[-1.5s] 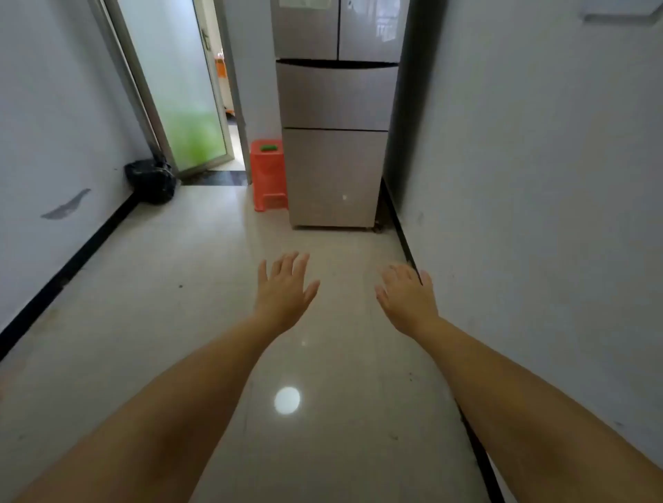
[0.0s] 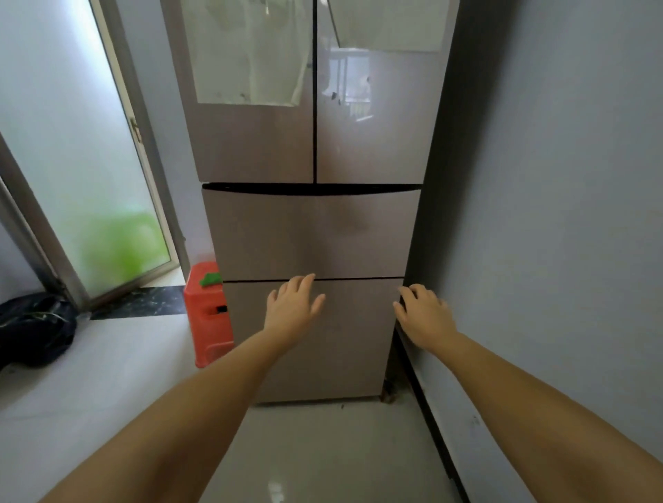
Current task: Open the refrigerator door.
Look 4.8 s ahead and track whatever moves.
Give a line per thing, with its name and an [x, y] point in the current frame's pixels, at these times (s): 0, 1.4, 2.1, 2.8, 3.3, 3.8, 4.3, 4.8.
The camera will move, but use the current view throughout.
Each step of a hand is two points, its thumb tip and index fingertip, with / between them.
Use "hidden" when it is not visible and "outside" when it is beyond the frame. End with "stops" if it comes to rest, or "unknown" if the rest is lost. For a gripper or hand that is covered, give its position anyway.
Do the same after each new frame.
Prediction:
right upper refrigerator door: [378, 83] [390, 88] [486, 40] [493, 48] [420, 116] [420, 116] [420, 116] hidden
left upper refrigerator door: [249, 83] [249, 83] [249, 83] [249, 83] [249, 83] [252, 66] [259, 80] [208, 55]
left hand: [321, 294]/[311, 272] [359, 189]/[356, 196] [493, 143]/[487, 144] [515, 154]/[510, 137] [303, 185]/[309, 194] [270, 167]/[279, 182] [248, 178]/[258, 191] [126, 135]/[89, 122]
right hand: [396, 301]/[399, 288] [389, 180]/[380, 184] [492, 180]/[515, 151] [520, 183]/[538, 155] [360, 158]/[354, 148] [305, 134]/[309, 118] [293, 153]/[299, 120] [258, 141]/[247, 122]

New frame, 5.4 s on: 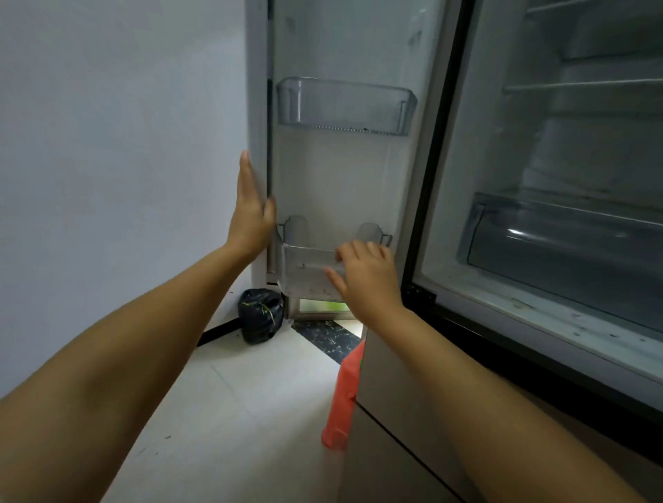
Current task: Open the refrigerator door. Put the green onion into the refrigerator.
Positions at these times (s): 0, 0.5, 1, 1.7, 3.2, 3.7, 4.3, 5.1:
left upper refrigerator door: [342, 124] [336, 133] [320, 217] hidden hidden hidden hidden hidden
left hand: [270, 197]/[242, 153] [261, 232]/[243, 194] outside unknown
right hand: [325, 268]/[342, 264] [326, 269]/[325, 230] outside/[199, 478] unknown

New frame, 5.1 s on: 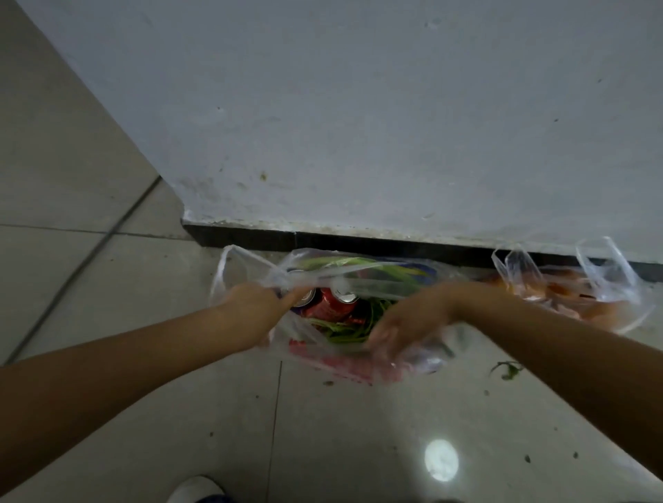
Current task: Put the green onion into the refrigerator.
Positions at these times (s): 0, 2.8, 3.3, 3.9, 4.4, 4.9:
green onions with white stalks: [368, 268] [405, 289] [409, 289] [514, 287] hidden hidden
bunch of leafy greens: [352, 326] hidden [367, 319] [339, 341] hidden hidden
clear plastic bag with soda cans: [347, 311] [358, 327] [372, 332] [418, 310] stops
right hand: [384, 357]/[366, 352] [317, 285]/[322, 284] [321, 266]/[328, 278] [436, 252]/[452, 261] unknown

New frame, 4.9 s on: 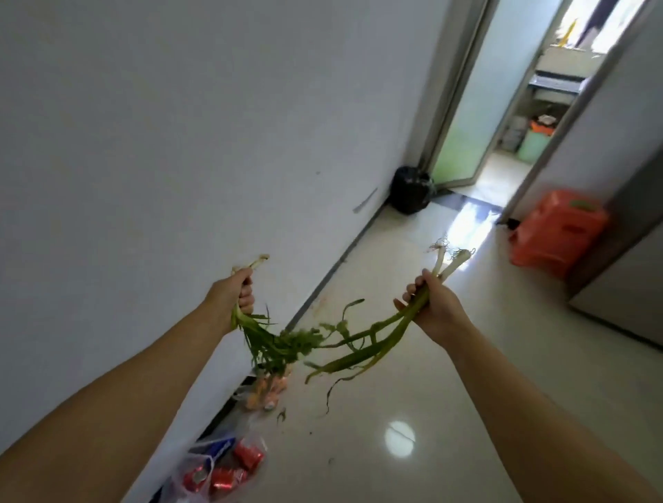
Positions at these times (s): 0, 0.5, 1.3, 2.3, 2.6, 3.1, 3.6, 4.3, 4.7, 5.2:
green onions with white stalks: [404, 316] outside outside outside outside outside outside outside stops
bunch of leafy greens: [264, 340] outside outside outside outside outside outside outside outside outside
left hand: [252, 270]/[250, 282] outside outside outside outside outside outside outside outside outside
right hand: [422, 272]/[417, 285] outside outside outside outside outside outside outside outside outside

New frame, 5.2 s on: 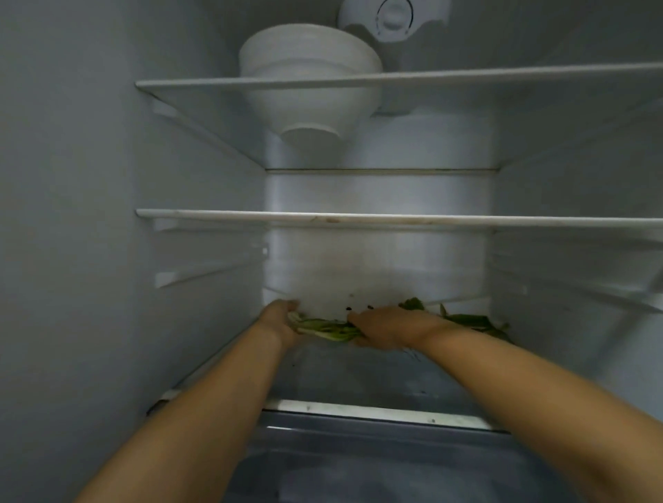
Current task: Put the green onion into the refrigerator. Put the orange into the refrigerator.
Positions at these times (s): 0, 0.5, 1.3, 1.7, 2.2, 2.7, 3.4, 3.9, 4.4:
bunch of leafy greens: [373, 327] [360, 389] [360, 389] [360, 389] [360, 389] hidden hidden hidden hidden
left hand: [296, 311]/[306, 308] [282, 286]/[290, 278] [299, 502]/[307, 449] unknown
right hand: [349, 341]/[355, 327] [368, 284]/[376, 274] outside/[465, 441] unknown

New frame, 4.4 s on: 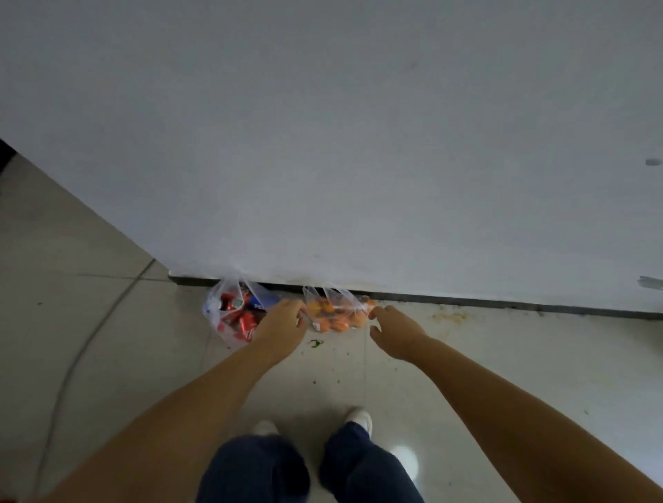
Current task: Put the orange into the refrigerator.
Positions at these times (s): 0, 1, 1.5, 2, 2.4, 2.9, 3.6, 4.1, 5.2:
clear plastic bag of oranges: [338, 313] [340, 313] [320, 313] [318, 319] [314, 316] [318, 322] stops
yellowish orange: hidden hidden [309, 298] [309, 298] [296, 298] [301, 298] [296, 307] [311, 311] [516, 485]
deep orange-colored orange: hidden hidden hidden [306, 317] [306, 317] [306, 317] [309, 320] [332, 318] outside
left hand: [303, 316]/[304, 316] [333, 323]/[334, 322] [313, 308]/[301, 313] [297, 318]/[292, 324] [300, 302]/[291, 288] [306, 302]/[297, 296] [302, 309]/[299, 302] [321, 312]/[314, 305] outside/[524, 452]
right hand: [371, 325]/[369, 315] [346, 317]/[347, 317] [320, 332]/[321, 334] [342, 315]/[346, 315] [324, 305]/[321, 297] [341, 309]/[339, 296] [307, 328]/[306, 310] [329, 331]/[336, 311] outside

